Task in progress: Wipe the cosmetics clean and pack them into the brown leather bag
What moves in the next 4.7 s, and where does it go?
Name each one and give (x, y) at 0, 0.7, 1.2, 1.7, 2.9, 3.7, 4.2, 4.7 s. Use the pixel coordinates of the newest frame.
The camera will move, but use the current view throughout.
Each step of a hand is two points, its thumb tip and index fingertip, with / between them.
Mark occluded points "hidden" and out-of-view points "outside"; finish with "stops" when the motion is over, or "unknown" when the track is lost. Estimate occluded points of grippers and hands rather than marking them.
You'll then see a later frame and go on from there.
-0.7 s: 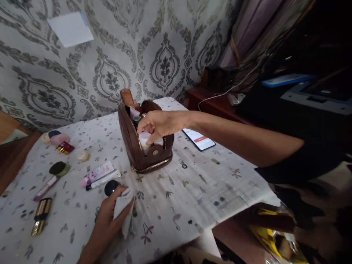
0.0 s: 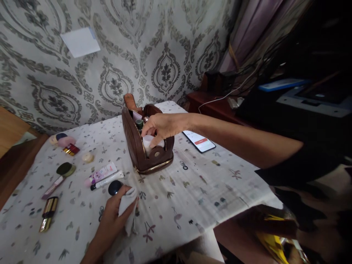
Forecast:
white wipe: (129, 205) (127, 205) (85, 202) (49, 205) (64, 184) (66, 168) (69, 151) (62, 148)
left hand: (136, 197)/(135, 200) (134, 197)/(133, 199) (90, 195)/(92, 194) (52, 206)/(48, 197) (64, 180)/(65, 178) (74, 168)/(71, 166) (76, 152)/(68, 150) (76, 148)/(65, 147)
right hand: (150, 148)/(143, 143) (146, 144)/(141, 139) (136, 142)/(132, 141) (124, 195)/(121, 199) (112, 212)/(110, 216) (114, 205)/(113, 212) (116, 202)/(115, 209) (118, 202)/(114, 206)

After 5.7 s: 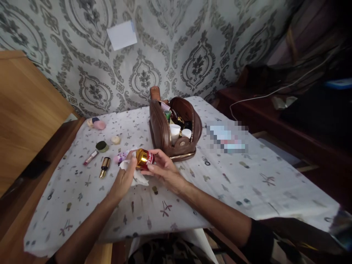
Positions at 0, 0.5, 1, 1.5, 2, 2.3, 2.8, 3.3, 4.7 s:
white wipe: (120, 153) (137, 173) (135, 172) (138, 160) (136, 180) (132, 170) (135, 162) (139, 154) (139, 160)
red jar with gold lid: (145, 159) (143, 166) (141, 165) (145, 160) (142, 171) (139, 179) (140, 173) (142, 162) (148, 162)
right hand: (147, 167)/(147, 155) (144, 169)/(148, 163) (146, 171)/(147, 163) (144, 166)/(138, 160) (141, 171)/(143, 155) (139, 180)/(137, 160) (142, 175)/(138, 156) (145, 163)/(143, 156) (151, 156)/(146, 161)

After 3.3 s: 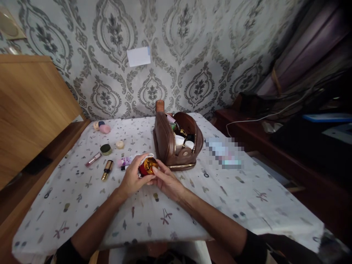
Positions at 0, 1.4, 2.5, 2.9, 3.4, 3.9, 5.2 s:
white wipe: (146, 159) (146, 164) (178, 145) (172, 143) (165, 140) hidden (143, 159)
red jar with gold lid: (147, 167) (153, 168) (198, 121) (190, 128) (182, 137) (178, 139) (177, 137)
left hand: (154, 173)/(150, 155) (144, 167)/(149, 163) (170, 142)/(185, 138) (174, 151)/(183, 141) (171, 154)/(178, 144) (169, 148)/(184, 140) (138, 156)/(146, 158)
right hand: (152, 168)/(149, 161) (157, 162)/(151, 166) (200, 125)/(199, 118) (192, 132)/(193, 131) (184, 138)/(190, 134) (178, 138)/(181, 133) (204, 134)/(198, 135)

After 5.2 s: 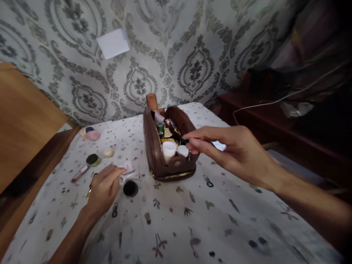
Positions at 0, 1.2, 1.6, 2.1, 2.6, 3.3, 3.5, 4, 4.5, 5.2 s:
white wipe: (122, 176) hidden hidden (82, 148) (81, 150) (79, 153) (76, 165) (118, 202) (105, 180) (108, 193)
beige bottle with navy cap: (82, 133) (82, 133) (82, 135) (81, 137) (80, 139) (67, 143) (64, 148) (118, 183) (119, 186) (111, 188)
left hand: (116, 173)/(127, 173) (84, 138)/(85, 129) (87, 135)/(92, 128) (86, 141)/(89, 133) (85, 145)/(82, 136) (77, 144)/(72, 144) (79, 150)/(76, 144) (123, 187)/(118, 163) (100, 177)/(103, 169) (112, 179)/(120, 167)
right hand: (190, 145)/(184, 145) (136, 189)/(136, 194) (136, 188)/(138, 197) (135, 189)/(137, 198) (135, 192)/(138, 201) (132, 190)/(137, 196) (116, 186)/(121, 183) (117, 181)/(126, 167) (116, 185)/(129, 166) (112, 193)/(121, 169)

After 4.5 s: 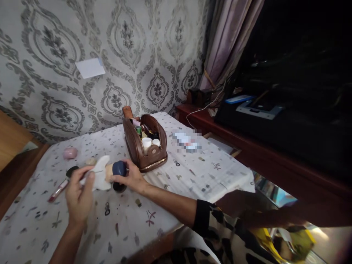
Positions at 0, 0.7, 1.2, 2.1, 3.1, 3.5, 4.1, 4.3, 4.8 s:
white wipe: (99, 175) (103, 186) (103, 187) (103, 188) (111, 176) (106, 170) (102, 183) (104, 184) (93, 185)
beige bottle with navy cap: (115, 171) (113, 173) (115, 175) (113, 176) (119, 174) (117, 170) (112, 173) (112, 173) (108, 173)
left hand: (95, 172)/(96, 167) (106, 171)/(110, 165) unknown
right hand: (109, 178)/(118, 163) (107, 185)/(112, 164) (105, 190)/(111, 165) (110, 186)/(114, 168) (114, 182)/(118, 174) (109, 179)/(114, 174) (111, 174)/(111, 162) (110, 176)/(112, 164) (113, 172)/(109, 163)

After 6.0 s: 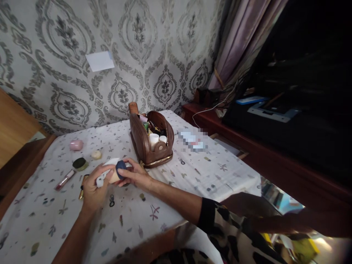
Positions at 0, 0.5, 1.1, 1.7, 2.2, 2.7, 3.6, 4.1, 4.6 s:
white wipe: (106, 171) (105, 176) (113, 170) (110, 175) (105, 172) (110, 169) (102, 181) (128, 134) hidden
beige bottle with navy cap: (117, 172) (117, 169) (121, 170) (119, 173) (117, 167) (119, 168) (118, 165) (166, 117) (161, 106)
left hand: (112, 170)/(115, 167) (119, 173)/(116, 160) (121, 176)/(119, 163) (116, 174)/(118, 168) (115, 172)/(114, 162) (120, 174)/(118, 162) (107, 170)/(109, 165) (137, 131)/(133, 134) unknown
right hand: (119, 171)/(119, 164) (122, 165)/(121, 164) (123, 163)/(123, 166) (121, 165)/(124, 166) (120, 169)/(121, 164) (123, 163)/(123, 164) (113, 180)/(116, 157) (163, 127)/(166, 108) (160, 111)/(162, 99)

